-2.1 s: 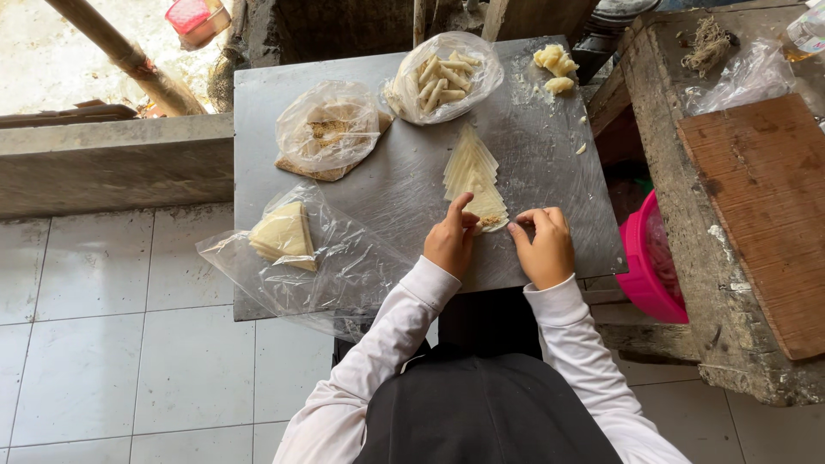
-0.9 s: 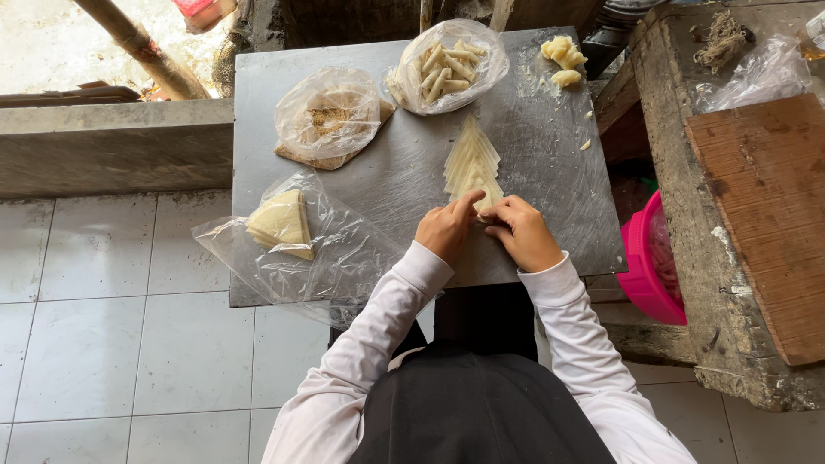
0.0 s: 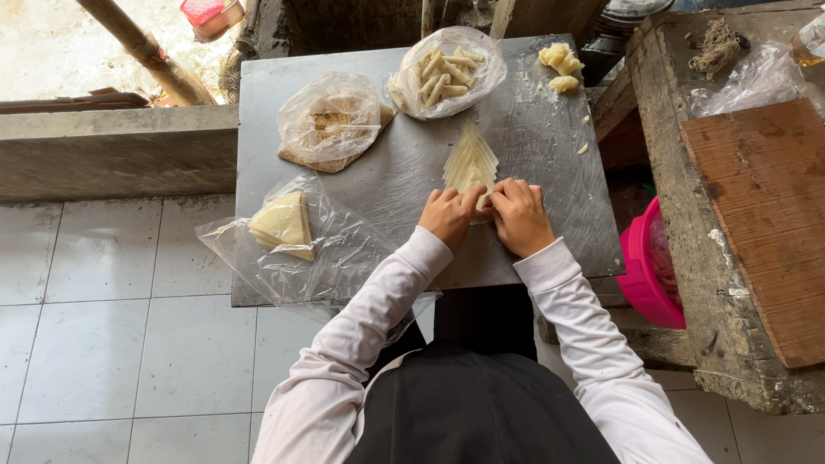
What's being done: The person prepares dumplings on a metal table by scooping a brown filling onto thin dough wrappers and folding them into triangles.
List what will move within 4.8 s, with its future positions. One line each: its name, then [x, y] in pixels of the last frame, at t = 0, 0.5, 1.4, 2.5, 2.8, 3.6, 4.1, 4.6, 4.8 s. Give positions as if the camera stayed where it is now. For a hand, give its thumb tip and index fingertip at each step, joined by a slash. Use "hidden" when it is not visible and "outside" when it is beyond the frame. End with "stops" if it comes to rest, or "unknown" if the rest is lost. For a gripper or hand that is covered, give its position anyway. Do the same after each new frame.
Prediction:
thin dough wrapper: [483, 202] [481, 201] [476, 194] [467, 174] [471, 144] [439, 146] hidden hidden hidden
left hand: [482, 211]/[482, 188] [481, 213]/[478, 192] [470, 197]/[465, 180] [476, 211]/[444, 152] [477, 211]/[445, 153] [440, 168]/[393, 143] [480, 215]/[467, 207] [484, 217]/[475, 205] [482, 213]/[476, 197]
right hand: [487, 207]/[489, 205] [489, 213]/[489, 207] [480, 196]/[486, 190] [467, 181]/[472, 160] [476, 147]/[477, 142] [444, 145]/[440, 144] [367, 122]/[383, 112] [361, 144]/[371, 128] [365, 131]/[371, 126]

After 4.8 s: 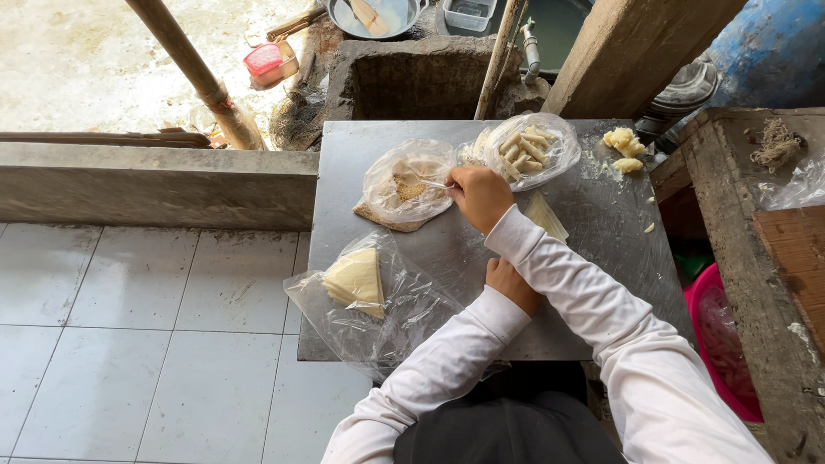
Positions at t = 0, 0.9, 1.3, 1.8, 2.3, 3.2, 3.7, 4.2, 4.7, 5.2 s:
clear plastic spoon: [429, 183] [431, 189] [427, 195] [429, 194] [538, 229] [561, 274] [567, 276] [504, 205] [422, 186] [422, 186]
left hand: [544, 276]/[537, 259] [542, 283]/[534, 272] [541, 288]/[534, 274] [531, 302]/[519, 269] [530, 295]/[520, 264] [525, 288]/[519, 259] [526, 281]/[518, 249] [519, 284]/[514, 252] [532, 279]/[529, 248] [544, 278]/[550, 252]
right hand: [446, 190]/[452, 185] [452, 193]/[454, 190] [445, 200]/[447, 197] [454, 199]/[455, 199] [582, 240]/[576, 240] [600, 281]/[598, 273] [615, 285]/[612, 279] [541, 218]/[542, 212] [533, 188]/[533, 178] [569, 279]/[578, 278]

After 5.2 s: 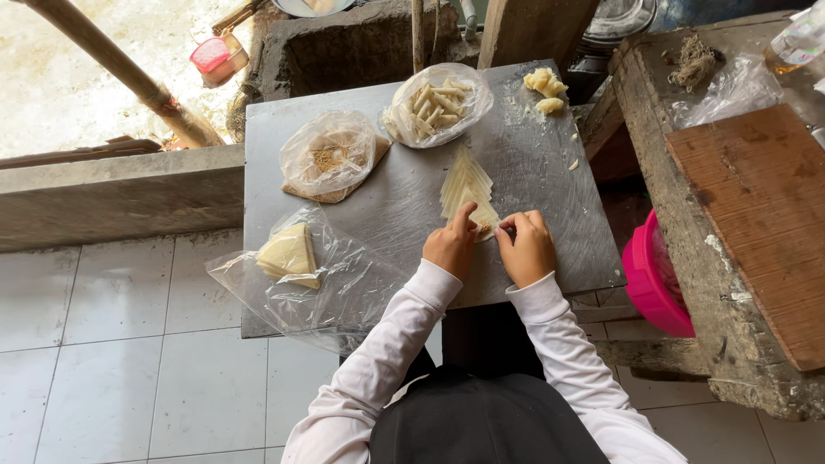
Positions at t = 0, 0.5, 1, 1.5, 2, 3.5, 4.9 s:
left hand: [472, 232]/[472, 205] [471, 236]/[473, 212] [465, 222]/[465, 200] [469, 227]/[473, 206] [467, 221]/[466, 200] [473, 227]/[446, 183] [472, 236]/[451, 211]
right hand: [497, 230]/[506, 227] [480, 235]/[478, 224] [475, 221]/[476, 210] [481, 232]/[482, 225] [479, 222]/[479, 212] [477, 216]/[485, 202] [357, 156]/[370, 135]

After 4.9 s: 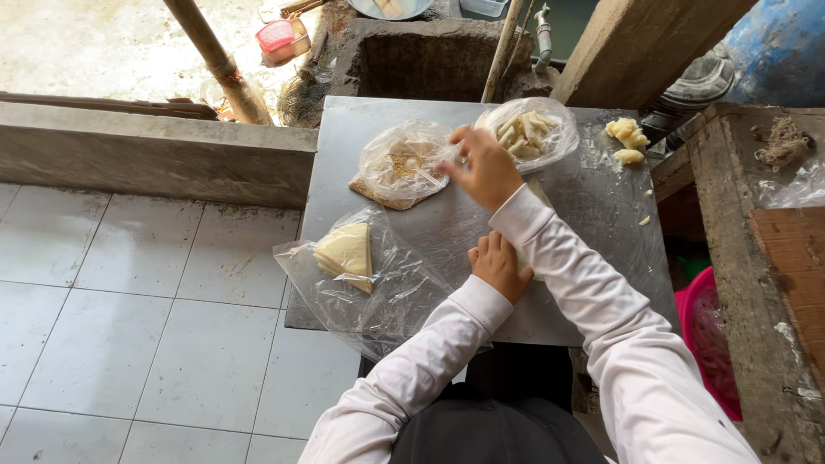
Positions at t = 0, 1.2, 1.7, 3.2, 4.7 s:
clear plastic spoon: [423, 162] [421, 169] [438, 171] [572, 265] [423, 162]
left hand: [530, 269]/[513, 240] [529, 265]/[515, 244] [529, 265]/[509, 233] [520, 261]/[525, 237] [508, 264]/[513, 241]
right hand: [442, 168]/[457, 150] [441, 169]/[439, 168] [469, 174]/[463, 174] [619, 277]/[613, 268] [577, 271]/[578, 265]

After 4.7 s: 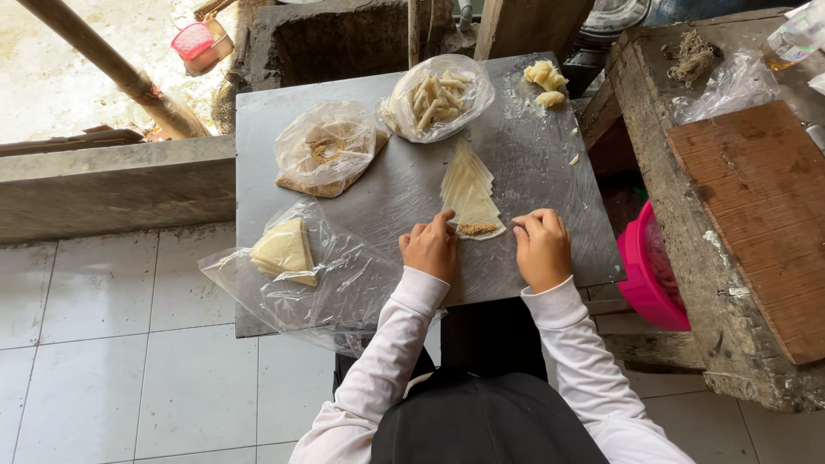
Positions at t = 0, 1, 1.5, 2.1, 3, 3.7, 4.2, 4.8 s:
left hand: [452, 237]/[451, 213] [455, 236]/[448, 205] [460, 230]/[462, 201] [477, 230]/[477, 211] [472, 226]/[475, 208] [480, 226]/[481, 204] [482, 230]/[466, 207] [472, 229]/[466, 209]
right hand: [517, 230]/[517, 223] [497, 229]/[501, 216] [497, 228]/[500, 216] [491, 230]/[492, 219] [486, 236]/[484, 223] [489, 224]/[491, 216] [486, 231]/[492, 225] [486, 234]/[492, 227]

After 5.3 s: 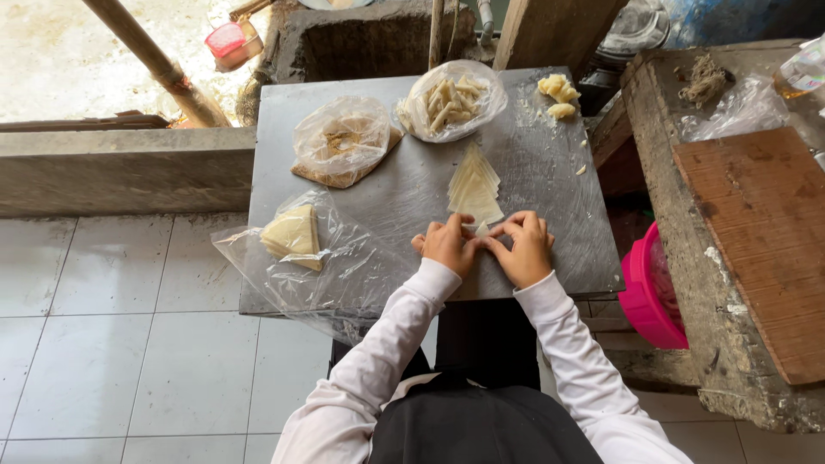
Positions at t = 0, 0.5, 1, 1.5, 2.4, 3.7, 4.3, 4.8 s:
clear plastic spoon: [360, 144] [360, 144] [360, 144] [360, 144] [368, 143] [374, 149] [457, 183] [483, 233]
thin dough wrapper: [481, 233] [483, 247] [482, 230] [474, 103] [437, 109] hidden hidden hidden
thin dough wrapper: [481, 202] [481, 202] [477, 193] [474, 196] [467, 226] stops
left hand: [480, 242]/[470, 224] [479, 253]/[474, 237] [469, 211]/[448, 175] [462, 213]/[448, 184] [447, 232]/[440, 207] stops
right hand: [485, 244]/[493, 238] [487, 249]/[491, 245] [476, 208]/[490, 204] [469, 102]/[481, 98] [382, 150]/[388, 124] [396, 151]/[394, 152] [488, 190]/[482, 189] [508, 235]/[503, 231]

